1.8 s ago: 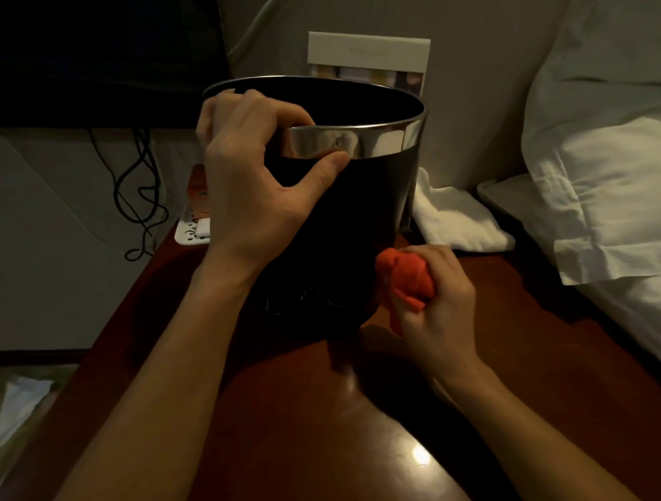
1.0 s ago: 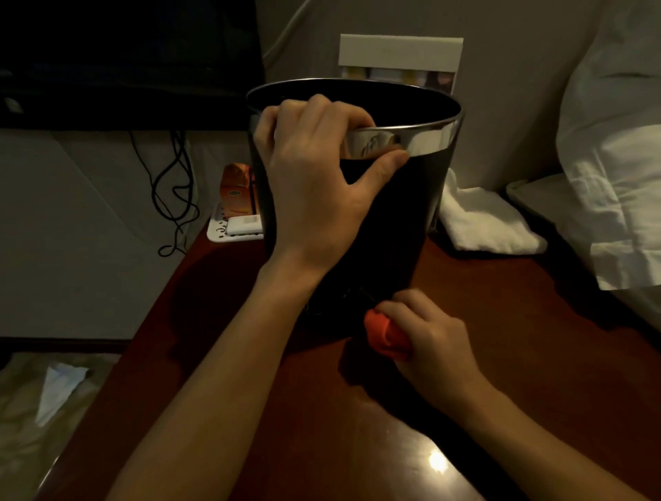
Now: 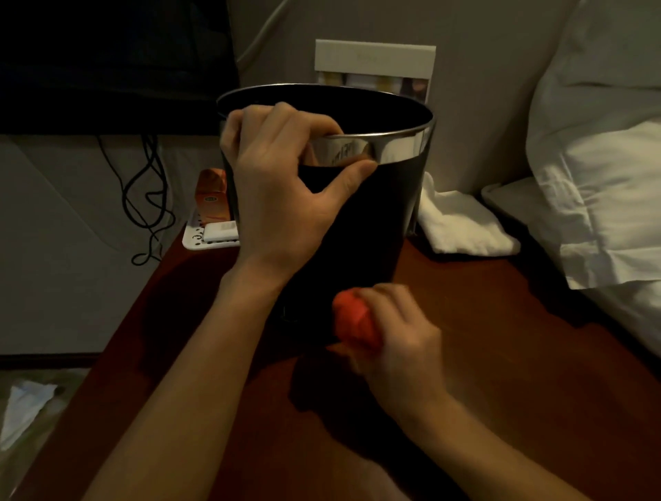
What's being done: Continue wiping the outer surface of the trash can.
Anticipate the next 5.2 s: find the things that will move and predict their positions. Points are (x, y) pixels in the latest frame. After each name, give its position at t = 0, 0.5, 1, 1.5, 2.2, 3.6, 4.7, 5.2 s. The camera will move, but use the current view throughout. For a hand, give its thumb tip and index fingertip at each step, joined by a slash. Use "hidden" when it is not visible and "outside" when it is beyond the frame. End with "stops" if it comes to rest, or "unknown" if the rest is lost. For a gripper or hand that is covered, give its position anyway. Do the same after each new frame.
red cloth: (356, 320) (445, 304) (381, 329) (407, 289) (397, 333) (411, 327) (402, 241) (425, 231)
left hand: (369, 154)/(332, 137) (378, 162)/(346, 133) (351, 150)/(314, 135) (341, 135)/(305, 128) (330, 140)/(293, 130) (277, 102)/(277, 122) (335, 138)/(317, 135) (326, 130)/(310, 135)
right hand: (350, 322)/(359, 292) (420, 290)/(443, 274) (365, 328)/(374, 296) (377, 296)/(404, 258) (383, 342)/(389, 303) (392, 332)/(404, 303) (406, 225)/(419, 206) (425, 213)/(438, 201)

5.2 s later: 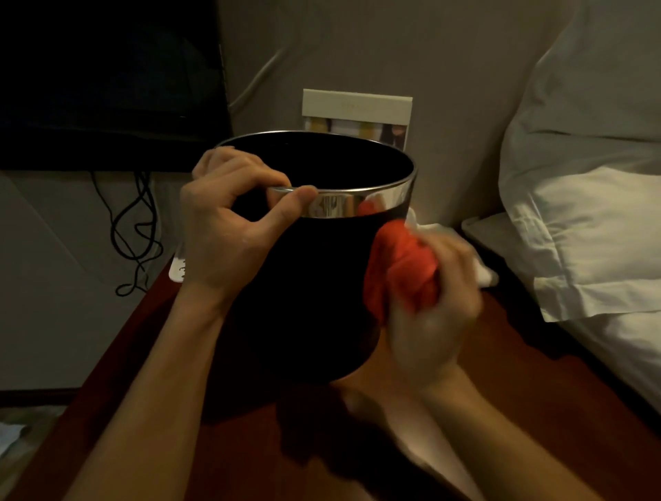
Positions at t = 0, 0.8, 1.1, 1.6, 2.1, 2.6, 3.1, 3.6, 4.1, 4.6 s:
black trash can with chrome rim: (315, 256) (329, 246) (332, 256) (368, 266) (362, 267) (365, 256) (365, 256) (364, 256) (351, 252) (346, 252)
red cloth: (401, 271) (310, 367) (387, 344) (461, 266) (416, 273) (440, 301) (391, 373) (428, 340) (426, 284) (390, 254)
left hand: (305, 183)/(291, 186) (285, 147)/(282, 182) (384, 204)/(363, 197) (348, 177)/(332, 197) (346, 175)/(328, 199) (321, 146)/(309, 188) (411, 192)/(376, 194) (393, 180)/(362, 198) (335, 159)/(324, 194) (334, 159)/(321, 194)
right hand: (400, 254)/(412, 242) (312, 359)/(316, 342) (385, 348)/(390, 316) (454, 255)/(468, 234) (417, 256)/(417, 232) (435, 301)/(445, 277) (386, 370)/(386, 349) (422, 352)/(425, 322) (424, 271)/(437, 250) (382, 236)/(399, 213)

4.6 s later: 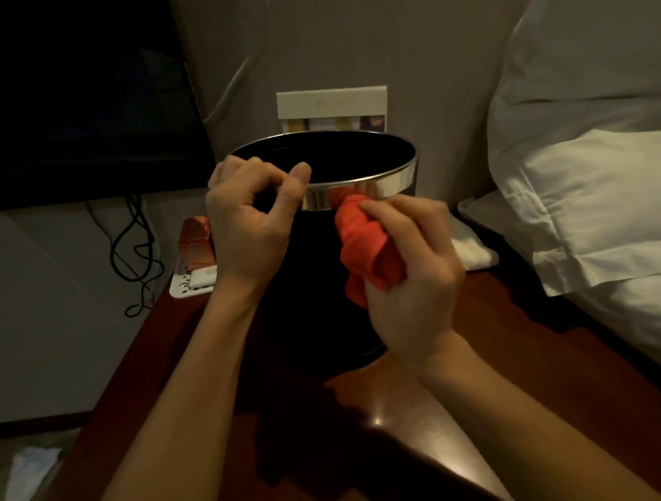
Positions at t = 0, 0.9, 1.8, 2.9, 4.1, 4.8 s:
black trash can with chrome rim: (322, 251) (328, 250) (328, 239) (332, 245) (329, 244) (325, 248)
red cloth: (367, 248) (447, 319) (333, 376) (395, 338) (348, 321) (374, 257)
left hand: (297, 160)/(290, 196) (293, 161)/(287, 182) (336, 178)/(309, 186) (280, 151)/(280, 191) (304, 157)/(296, 190) (299, 158)/(295, 193)
right hand: (356, 231)/(371, 205) (436, 317)/(448, 290) (334, 364)/(328, 354) (390, 333)/(389, 310) (348, 312)/(350, 288) (365, 253)/(383, 214)

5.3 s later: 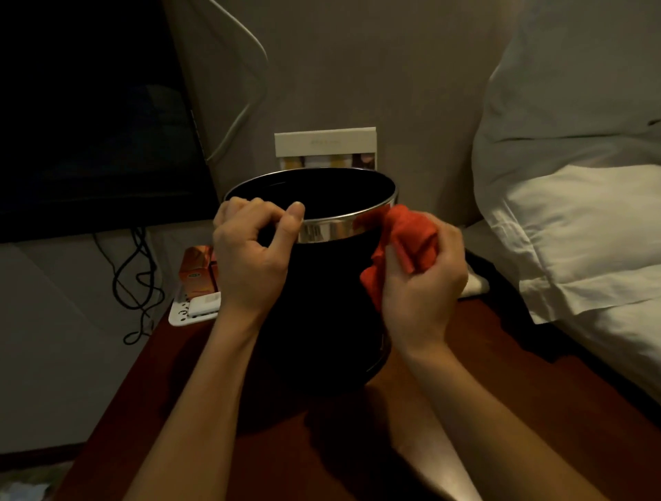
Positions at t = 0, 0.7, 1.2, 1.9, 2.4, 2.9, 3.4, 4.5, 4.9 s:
red cloth: (403, 246) (349, 289) (350, 295) (441, 354) (356, 381) (307, 361) (398, 252) (382, 365) (403, 247)
left hand: (291, 205)/(289, 234) (293, 202)/(290, 234) (293, 201)/(289, 233) (337, 217)/(316, 220) (327, 217)/(305, 222) (329, 214)/(306, 222) (295, 194)/(286, 222) (338, 213)/(315, 225) (336, 212)/(313, 226)
right hand: (390, 235)/(408, 222) (336, 273)/(349, 250) (337, 279)/(349, 257) (426, 349)/(434, 325) (358, 368)/(349, 357) (314, 355)/(313, 346) (398, 247)/(406, 222) (381, 359)/(392, 355) (395, 239)/(404, 238)

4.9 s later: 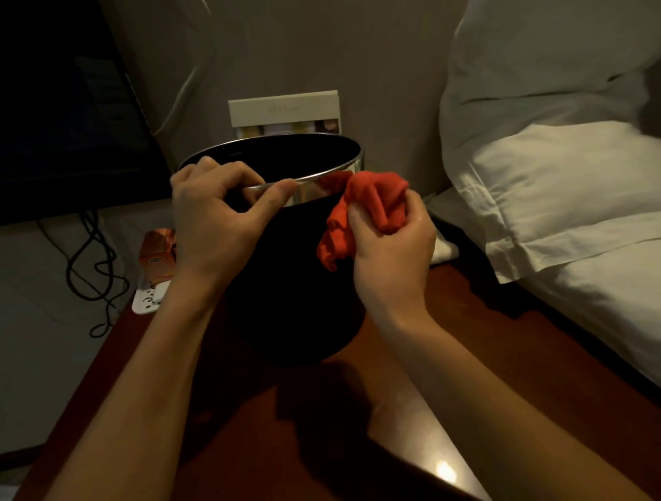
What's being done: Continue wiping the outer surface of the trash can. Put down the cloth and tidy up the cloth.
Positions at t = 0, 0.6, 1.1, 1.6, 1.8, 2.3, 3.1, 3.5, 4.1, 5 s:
black trash can with chrome rim: (287, 246) (296, 252) (282, 252) (283, 252) (283, 251) (285, 256) (281, 258) stops
red cloth: (364, 212) (383, 230) (354, 226) (297, 342) (342, 246) (348, 372) (422, 385) (418, 458) (412, 473) (400, 453)
left hand: (288, 176)/(265, 194) (255, 150)/(241, 205) (266, 157)/(266, 207) (266, 163)/(268, 200) (286, 173)/(267, 202) (285, 196)/(274, 200) (448, 431)/(426, 340) (386, 391)/(391, 367) (375, 412)/(376, 369) (366, 499)/(364, 481)
right hand: (354, 204)/(364, 202) (366, 214)/(381, 211) (328, 225)/(345, 203) (296, 348)/(283, 330) (330, 253)/(347, 213) (336, 369)/(343, 356) (448, 349)/(407, 358) (446, 403)/(445, 417) (430, 419)/(431, 391) outside/(458, 490)

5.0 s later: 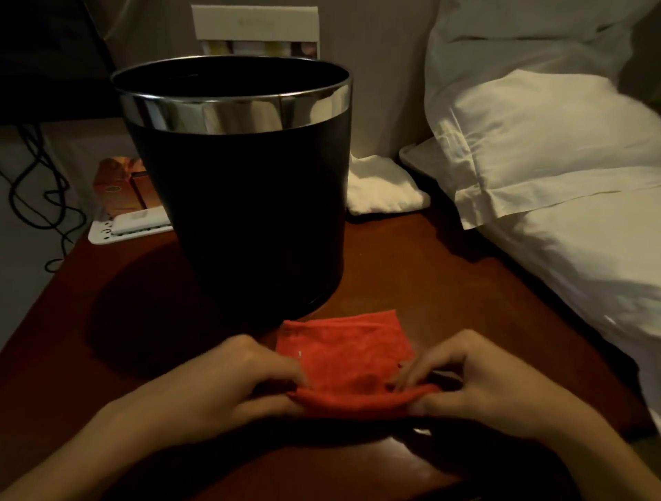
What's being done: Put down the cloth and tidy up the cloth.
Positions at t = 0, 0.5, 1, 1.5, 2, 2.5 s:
red cloth: (351, 364) (344, 349) (380, 321) (477, 289) (465, 278) (468, 266)
left hand: (315, 397)/(316, 386) (289, 322)/(287, 307) (352, 362)/(374, 332) (449, 288)/(474, 279) (439, 315)/(449, 285) (438, 297)/(460, 267)
right hand: (407, 405)/(400, 394) (382, 306)/(393, 288) (403, 347)/(399, 333) (487, 323)/(499, 320) (473, 327)/(493, 323) (468, 298)/(477, 286)

